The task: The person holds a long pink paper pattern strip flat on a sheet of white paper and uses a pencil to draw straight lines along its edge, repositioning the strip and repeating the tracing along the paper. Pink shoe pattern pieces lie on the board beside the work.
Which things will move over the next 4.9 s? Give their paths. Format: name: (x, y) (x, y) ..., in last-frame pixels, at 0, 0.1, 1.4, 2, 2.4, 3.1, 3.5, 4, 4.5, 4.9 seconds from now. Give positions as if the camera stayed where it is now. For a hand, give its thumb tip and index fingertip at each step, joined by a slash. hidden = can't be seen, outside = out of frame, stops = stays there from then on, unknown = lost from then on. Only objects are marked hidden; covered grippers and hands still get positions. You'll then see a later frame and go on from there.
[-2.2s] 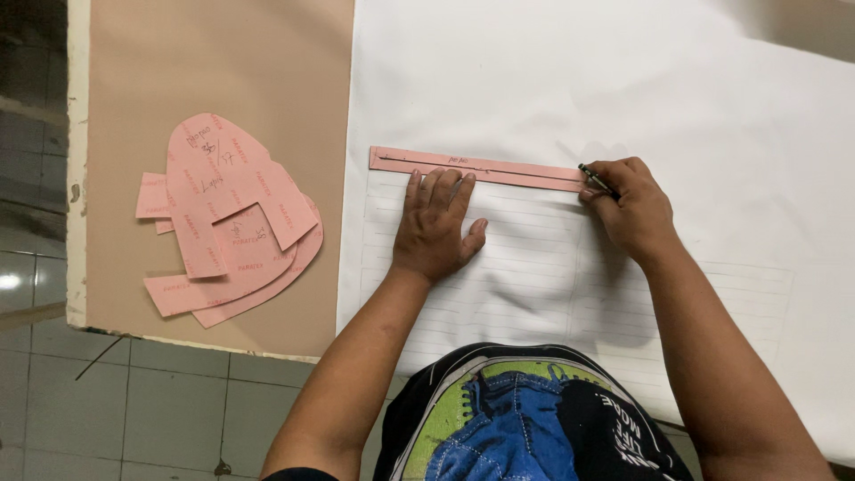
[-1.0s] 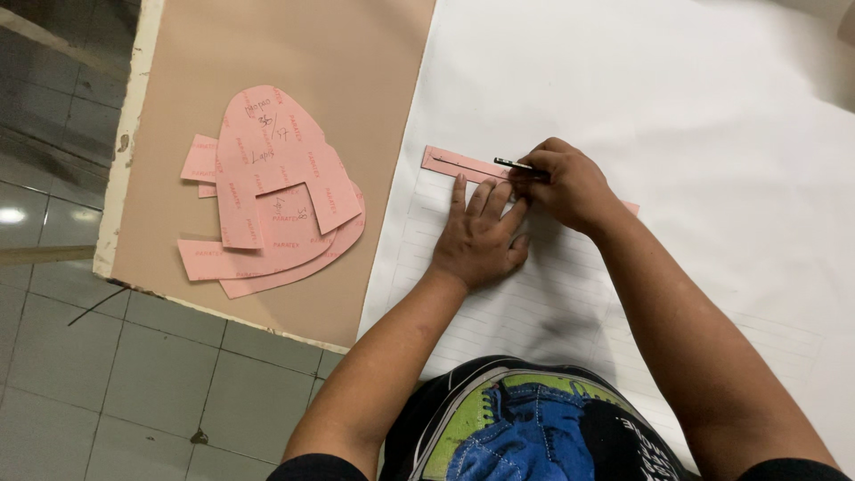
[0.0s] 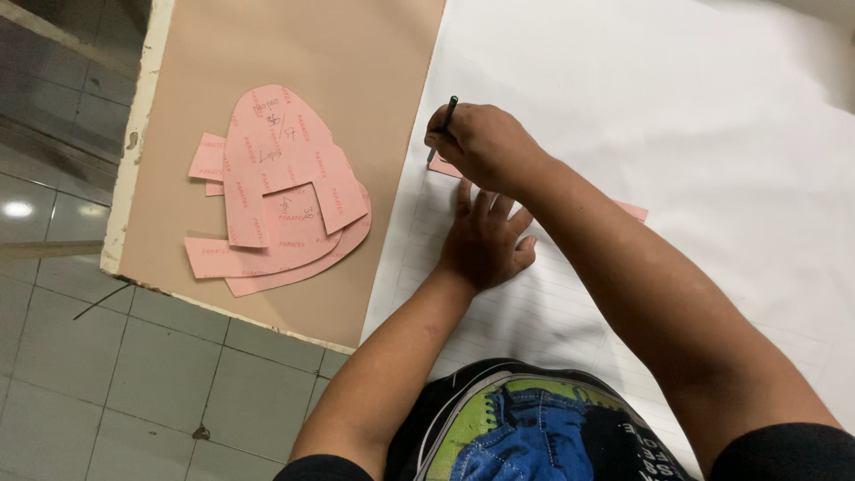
long pink paper pattern strip: (537, 188) (538, 188) (537, 188) (538, 186) (538, 184) (537, 183) (538, 181) (534, 185) (649, 362) (649, 362)
dark green pencil: (444, 128) (447, 121) (693, 245) (590, 202) (533, 167) (486, 162) (562, 179) (634, 252) (681, 322) (676, 329)
left hand: (531, 243)/(531, 208) (532, 243)/(531, 208) (526, 240)/(533, 194) (527, 240)/(535, 194) (527, 236)/(532, 190) (525, 237)/(524, 180) (527, 235)/(534, 189) (518, 235)/(519, 195) outside outside
right hand: (411, 128)/(420, 131) (416, 120)/(424, 123) (671, 243)/(676, 238) (576, 202)/(581, 197) (518, 170)/(518, 158) (468, 166)/(464, 157) (543, 182)/(547, 181) (633, 263)/(638, 244) (640, 325)/(685, 308) (635, 337)/(675, 315)

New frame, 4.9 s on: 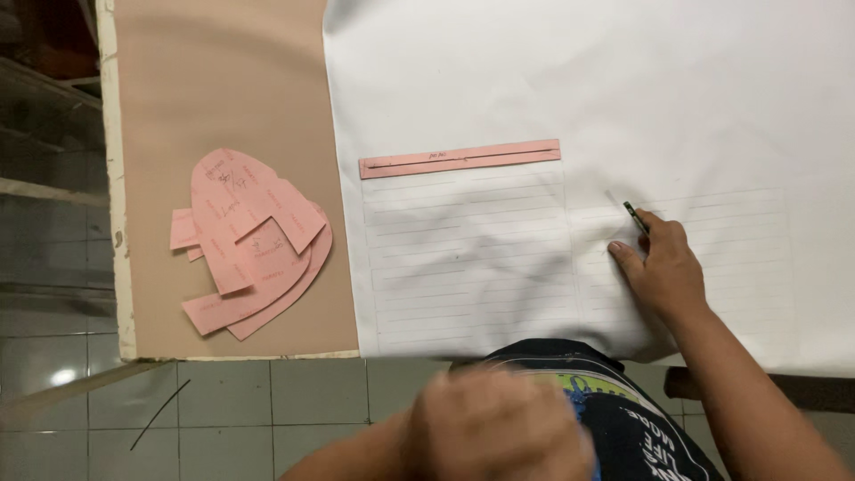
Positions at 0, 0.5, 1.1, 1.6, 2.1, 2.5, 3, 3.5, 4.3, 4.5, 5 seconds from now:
long pink paper pattern strip: (460, 159) (460, 159) (438, 96) (421, 87) (421, 86) (428, 79) (429, 77) (423, 82) (422, 86) (414, 94) (369, 88)
dark green pencil: (641, 224) (630, 243) (564, 132) (563, 131) (563, 131) (565, 131) (566, 132) (564, 133) (569, 134) (567, 93) (354, 117)
left hand: (573, 460)/(602, 404) (491, 303)/(476, 264) (490, 191)/(478, 148) (489, 190)/(472, 145) (486, 191)/(467, 147) (486, 191)/(467, 148) (487, 193)/(468, 150) (486, 194)/(466, 152) (489, 196)/(473, 154) (488, 199)/(473, 157) (490, 193)/(470, 161)
right hand: (608, 246)/(638, 214) (616, 259)/(638, 230) (546, 144)/(554, 121) (545, 139)/(553, 119) (547, 139)/(551, 120) (551, 137)/(552, 119) (552, 140)/(554, 121) (554, 142)/(555, 125) (561, 146)/(562, 126) (551, 101)/(551, 105) (322, 125)/(333, 131)

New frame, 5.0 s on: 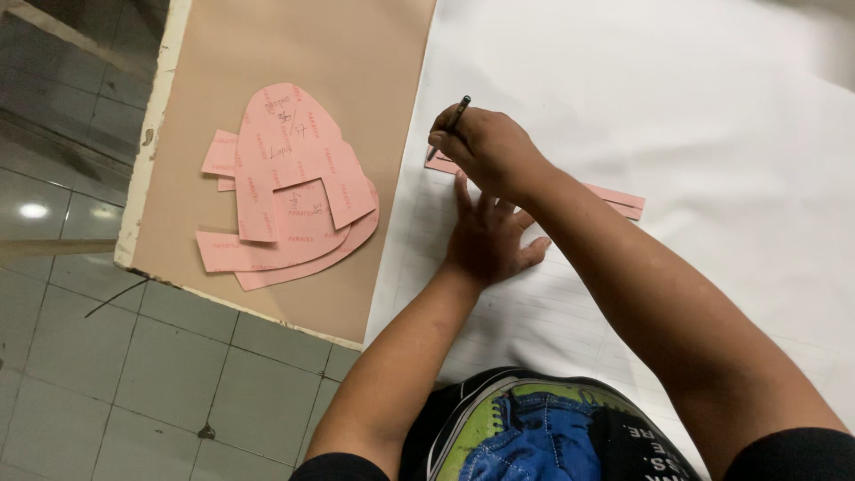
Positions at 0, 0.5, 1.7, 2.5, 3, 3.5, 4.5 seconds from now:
long pink paper pattern strip: (534, 183) (535, 183) (530, 183) (534, 183) (535, 183) (533, 181) (542, 160)
dark green pencil: (449, 127) (444, 131) (691, 220) (498, 157) (532, 169) (639, 190) (681, 170)
left hand: (546, 243)/(540, 202) (547, 242)/(543, 198) (542, 244)/(544, 196) (537, 242)/(537, 191) (540, 239)/(538, 195) (540, 239)/(547, 191) (548, 214)/(543, 159)
right hand: (412, 124)/(420, 131) (406, 124)/(415, 122) (672, 220)/(675, 216) (485, 163)/(482, 155) (509, 174)/(518, 173) (621, 218)/(648, 198) (644, 182)/(647, 180)

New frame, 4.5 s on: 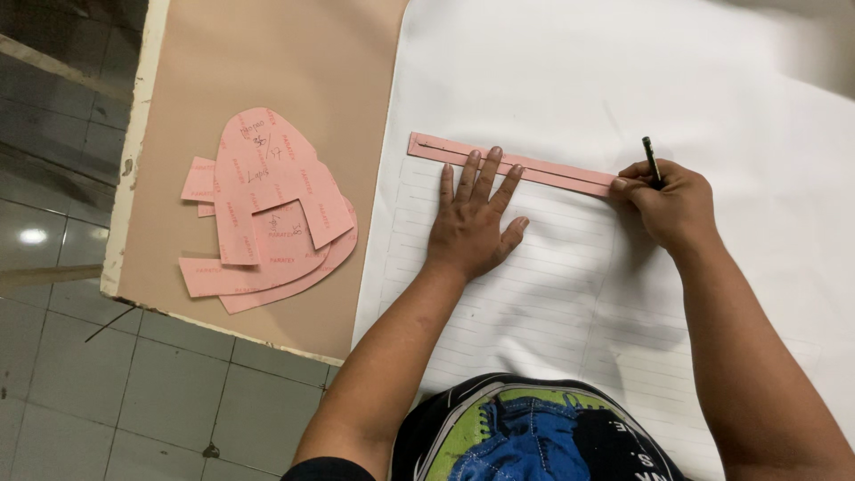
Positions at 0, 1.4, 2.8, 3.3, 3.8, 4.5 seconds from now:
dark green pencil: (653, 170) (660, 145) (607, 161) (683, 195) (672, 184) (472, 146)
right hand: (619, 183)/(622, 181) (623, 149)/(635, 147) (586, 165)/(590, 158) (664, 199)/(669, 193) (650, 184)/(655, 182) (459, 150)/(457, 143)

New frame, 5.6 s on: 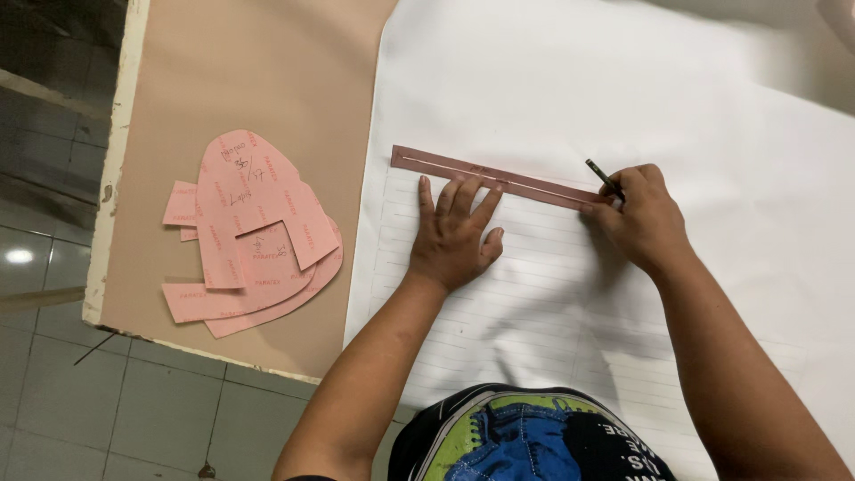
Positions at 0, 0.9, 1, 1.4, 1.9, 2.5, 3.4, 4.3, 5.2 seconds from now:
long pink paper pattern strip: (501, 180) (531, 198) (508, 196) (489, 182) (512, 159) (500, 154) stops
dark green pencil: (609, 184) (659, 190) (638, 212) (620, 242) (650, 181) (637, 157) (635, 160) (645, 157) (633, 162)
left hand: (498, 231)/(495, 188) (527, 195)/(527, 198) (503, 171)/(504, 177) (468, 169)/(472, 170) (505, 198)/(500, 162) (496, 195)/(474, 142) (492, 194)/(481, 143) (495, 193)/(491, 148) (495, 193)/(492, 151)
right hand: (588, 204)/(606, 196) (638, 175)/(637, 157) (619, 191)/(605, 184) (597, 220)/(584, 236) (614, 179)/(619, 163) (603, 167)/(613, 161) (601, 176)/(613, 161) (625, 173)/(622, 164) (602, 182)/(611, 164)

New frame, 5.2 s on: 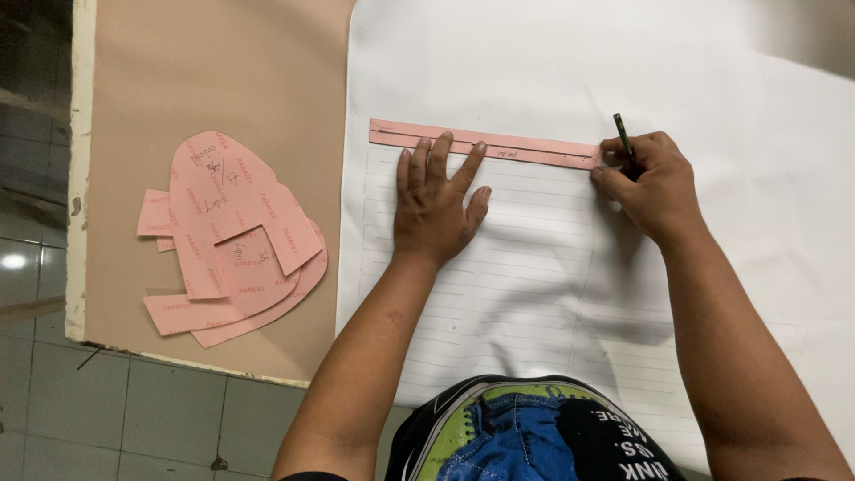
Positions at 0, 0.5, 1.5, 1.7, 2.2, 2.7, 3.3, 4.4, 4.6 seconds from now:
dark green pencil: (628, 150) (625, 148) (626, 146) (627, 147) (624, 147) (620, 78) (366, 106) (671, 158) (667, 175)
left hand: (486, 190)/(481, 145) (485, 191)/(481, 148) (485, 190)/(474, 142) (486, 190)/(472, 143) (486, 189)/(473, 141) (486, 191)/(494, 147) (485, 194)/(481, 186) (494, 199)/(514, 152) (493, 199)/(513, 154)
right hand: (596, 172)/(605, 153) (597, 170)/(603, 152) (597, 168)/(604, 154) (596, 168)/(603, 154) (598, 168)/(602, 152) (607, 56)/(589, 68) (318, 103)/(338, 111) (649, 159)/(656, 157) (648, 177)/(653, 174)

